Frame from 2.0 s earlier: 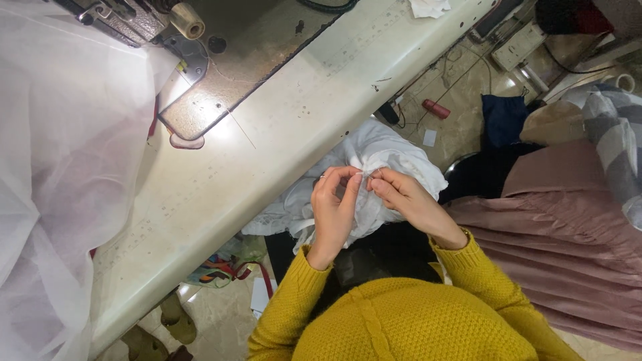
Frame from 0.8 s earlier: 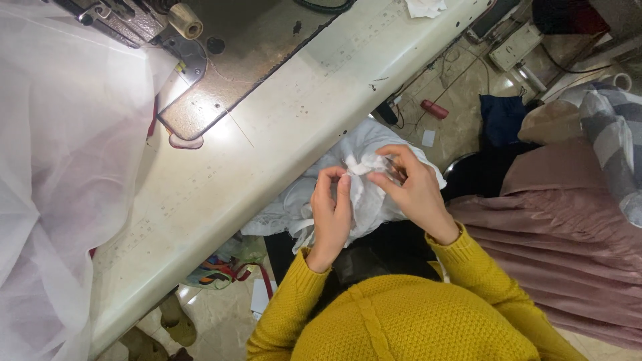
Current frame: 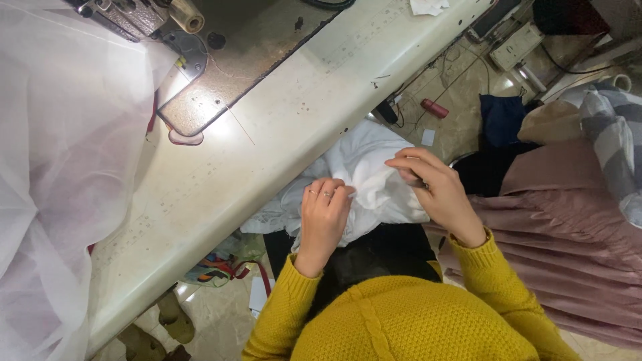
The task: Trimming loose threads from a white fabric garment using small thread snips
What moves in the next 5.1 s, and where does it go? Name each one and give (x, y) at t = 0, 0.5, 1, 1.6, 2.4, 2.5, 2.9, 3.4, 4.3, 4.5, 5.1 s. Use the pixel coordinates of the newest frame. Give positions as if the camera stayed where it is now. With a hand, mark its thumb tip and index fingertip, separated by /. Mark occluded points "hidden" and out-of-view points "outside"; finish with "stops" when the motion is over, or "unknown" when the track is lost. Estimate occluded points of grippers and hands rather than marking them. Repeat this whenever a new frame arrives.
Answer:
small metal thread snips: (416, 180) (400, 207) (386, 201) (411, 193) (389, 199) (387, 195) (396, 196) (397, 202) (388, 196) (387, 193) (392, 192)
left hand: (348, 191)/(350, 196) (347, 209)/(345, 209) (346, 183)/(347, 179) (366, 189)/(366, 185) (359, 189)/(361, 181) (362, 189)/(362, 181) (372, 199)/(373, 197) (360, 195)/(364, 190) (353, 197)/(358, 188) (361, 191)/(359, 190) (369, 194)/(362, 191)
right hand: (404, 173)/(387, 165) (375, 227)/(369, 196) (380, 199)/(375, 194) (393, 186)/(387, 172) (382, 193)/(372, 185) (377, 191)/(369, 183) (374, 195)/(369, 186) (375, 195)/(373, 198) (366, 190)/(369, 187) (365, 201)/(371, 182) (372, 187)/(373, 186)

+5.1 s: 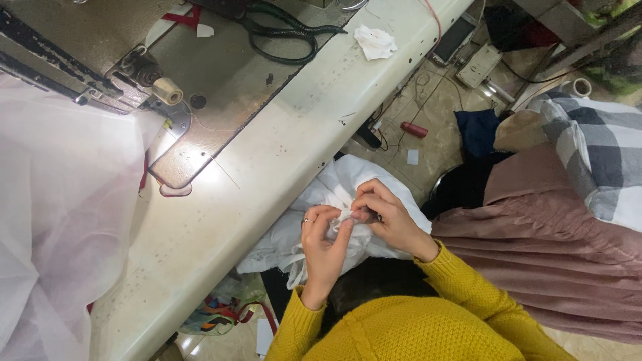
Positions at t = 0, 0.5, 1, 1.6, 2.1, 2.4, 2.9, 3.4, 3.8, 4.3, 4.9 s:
white fabric garment: (343, 211) (345, 211) (332, 219) (329, 221) (332, 220) (334, 219) (333, 217) (337, 214) (335, 212) (333, 215) (321, 225)
small metal thread snips: (371, 216) (378, 195) (347, 215) (347, 214) (348, 213) (350, 211) (364, 205) (367, 213) (362, 226) (349, 223) (333, 220)
left hand: (349, 220)/(342, 218) (334, 209)/(337, 212) (328, 208)/(334, 209) (328, 208)/(334, 208) (330, 210)/(336, 210) (332, 210)/(339, 209) (346, 215)/(339, 210) (332, 220)/(335, 211) (337, 223)/(334, 231) (331, 215)/(327, 214) (324, 217)/(319, 212)
right hand: (352, 212)/(353, 212) (361, 202)/(371, 174) (351, 220)/(334, 203) (348, 218)/(336, 202) (348, 217)/(337, 201) (351, 216)/(341, 198) (360, 208)/(349, 194) (347, 210)/(348, 209) (339, 209)/(340, 212) (335, 216)/(332, 218) (333, 226)/(318, 203)

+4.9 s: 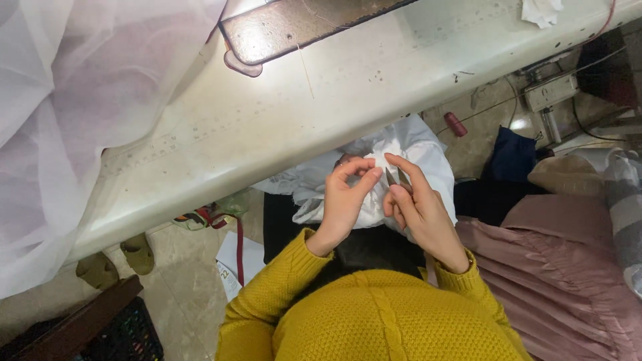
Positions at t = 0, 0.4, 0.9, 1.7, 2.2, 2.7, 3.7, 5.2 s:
white fabric garment: (377, 178) (378, 179) (379, 179) (381, 179) (380, 183) (379, 182) (388, 179) (391, 177)
small metal thread snips: (397, 179) (396, 180) (397, 180) (408, 171) (405, 176) (400, 174) (419, 182) (427, 180)
right hand: (397, 185)/(389, 155) (392, 186)/(385, 157) (393, 187)/(386, 159) (404, 175)/(391, 169) (391, 186)/(396, 161) (389, 180)/(393, 164) (394, 172)/(393, 170) (401, 162)/(399, 162)

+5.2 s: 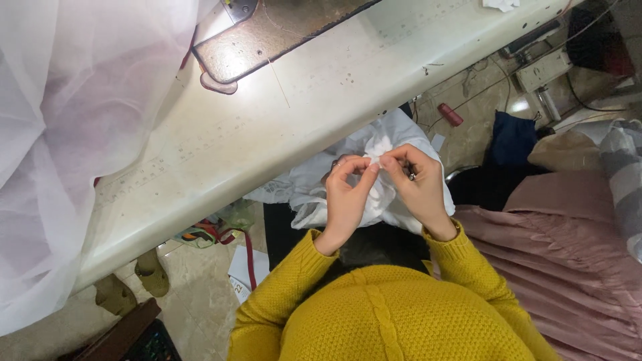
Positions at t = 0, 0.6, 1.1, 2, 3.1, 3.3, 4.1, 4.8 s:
small metal thread snips: (409, 171) (404, 157) (396, 168) (393, 168) (392, 170) (392, 169) (388, 169) (386, 170)
right hand: (382, 157)/(381, 158) (391, 161)/(400, 143) (396, 175)/(407, 174) (395, 167)/(404, 174) (395, 175)/(408, 179) (396, 172)/(407, 179) (393, 166)/(405, 179) (389, 178)/(404, 176)

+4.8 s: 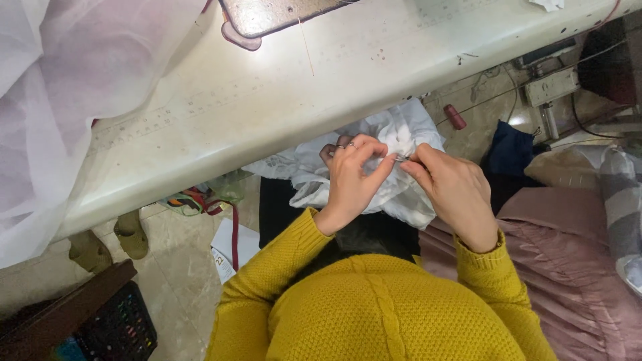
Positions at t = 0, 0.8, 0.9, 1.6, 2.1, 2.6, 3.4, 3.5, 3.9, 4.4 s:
small metal thread snips: (401, 158) (400, 154) (398, 154) (395, 154) (395, 152) (393, 154) (421, 158) (421, 163) (421, 168) (424, 186)
left hand: (393, 158)/(387, 158) (385, 155)/(385, 155) (384, 155)/(383, 156) (383, 155)/(380, 158) (386, 153)/(384, 156) (384, 155)/(382, 158) (385, 152)/(388, 128) (392, 160)/(395, 152) (401, 167)/(398, 163) (395, 185)/(389, 198)
right hand: (405, 166)/(419, 167) (407, 152)/(414, 160) (404, 152)/(411, 159) (396, 150)/(399, 166) (397, 150)/(400, 167) (393, 150)/(399, 169) (400, 168)/(403, 143) (398, 167)/(399, 148) (395, 174)/(405, 151) (399, 181)/(406, 173)

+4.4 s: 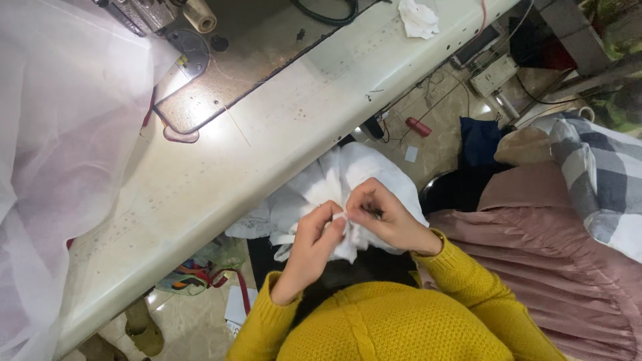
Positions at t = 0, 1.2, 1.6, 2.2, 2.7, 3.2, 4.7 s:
white fabric garment: (339, 201) (343, 199) (349, 195) (348, 193) (345, 194) (345, 194) (360, 192)
small metal thread snips: (372, 210) (388, 191) (393, 167) (368, 193) (366, 194) (365, 194) (385, 174)
left hand: (344, 218)/(343, 230) (350, 203)/(342, 219) (352, 191)/(348, 209) (348, 188)/(347, 202) (347, 189)/(345, 202) (347, 189)/(344, 203) (357, 186)/(361, 193)
right hand: (350, 212)/(353, 204) (360, 191)/(366, 203) (383, 173)/(384, 158) (369, 202)/(364, 179) (366, 204)/(359, 182) (363, 204)/(357, 182) (372, 173)/(371, 173)

